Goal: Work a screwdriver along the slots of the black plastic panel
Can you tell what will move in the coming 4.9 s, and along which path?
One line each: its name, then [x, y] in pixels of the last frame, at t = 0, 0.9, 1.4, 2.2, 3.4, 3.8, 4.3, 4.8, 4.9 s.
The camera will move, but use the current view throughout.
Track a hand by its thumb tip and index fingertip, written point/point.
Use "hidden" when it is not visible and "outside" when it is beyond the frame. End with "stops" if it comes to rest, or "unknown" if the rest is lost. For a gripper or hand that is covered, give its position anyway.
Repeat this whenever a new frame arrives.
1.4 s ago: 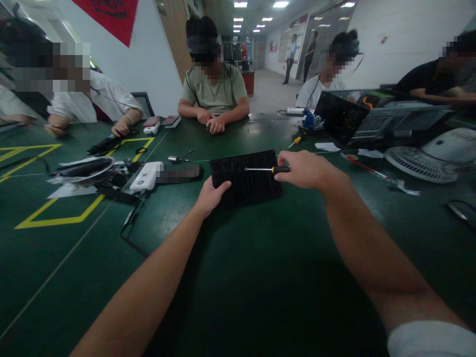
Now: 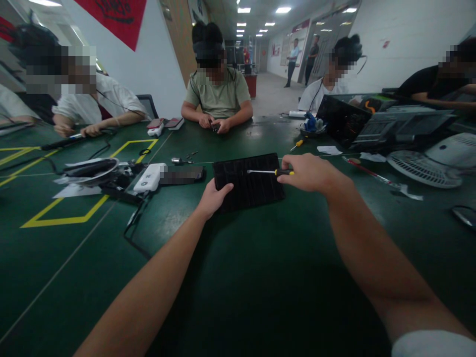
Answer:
yellow and black screwdriver: [277, 173] [278, 171] [277, 172] [277, 172] [277, 171] [277, 171] [280, 170] [293, 174] [297, 171]
right hand: [281, 177]/[284, 173] [278, 171]/[285, 177] [281, 178]/[285, 174] [281, 176]/[285, 175] [279, 174]/[285, 173] [280, 175]/[285, 173] [281, 173]/[287, 175] [291, 180]/[294, 181] [292, 182]/[296, 182]

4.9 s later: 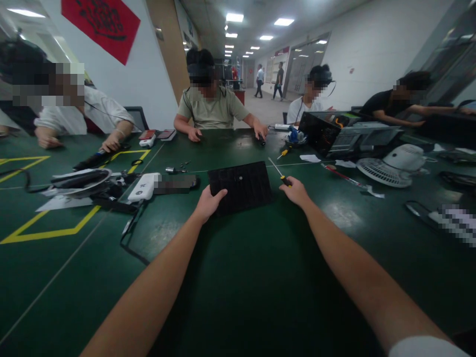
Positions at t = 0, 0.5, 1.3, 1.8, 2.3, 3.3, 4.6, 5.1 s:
yellow and black screwdriver: [283, 178] [294, 177] [297, 183] [286, 183] [295, 178] [288, 174] [276, 174] [270, 173]
left hand: [228, 190]/[223, 186] [220, 184]/[220, 183] [225, 190]/[226, 187] [225, 190]/[226, 188] [229, 193]/[227, 187] stops
right hand: [280, 187]/[283, 188] [286, 174]/[280, 184] [284, 185]/[283, 185] [283, 189]/[289, 187] [289, 183]/[292, 184] [283, 179]/[289, 177] [279, 178]/[282, 176] [277, 174]/[271, 170]

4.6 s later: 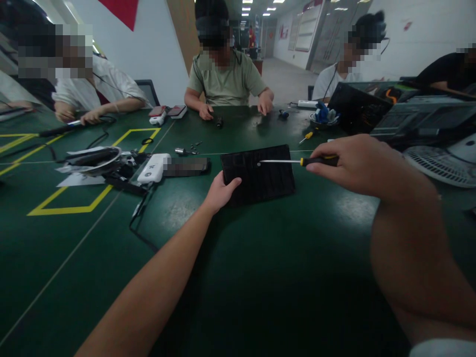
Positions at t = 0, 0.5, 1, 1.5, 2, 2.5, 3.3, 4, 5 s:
yellow and black screwdriver: [303, 162] [293, 159] [290, 158] stops
right hand: [307, 166]/[310, 165] [304, 161]/[296, 156] [302, 160]/[292, 157] [297, 159]/[289, 156] [297, 158]/[287, 158] [297, 157]/[287, 158] [295, 157]/[290, 156] [300, 162]/[294, 157] [298, 163]/[298, 159]

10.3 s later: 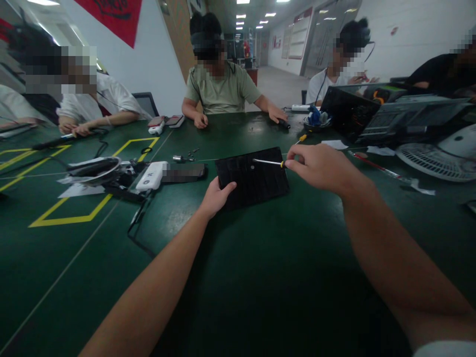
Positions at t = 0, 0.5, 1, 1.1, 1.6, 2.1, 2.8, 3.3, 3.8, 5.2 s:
right hand: [288, 163]/[288, 164] [286, 166]/[286, 169] [285, 168]/[284, 172] [286, 168]/[284, 172] [283, 172]/[288, 170] [290, 170]/[288, 169] [288, 167]/[286, 167] [291, 171]/[285, 167] [285, 166]/[284, 166] [284, 165]/[284, 163]

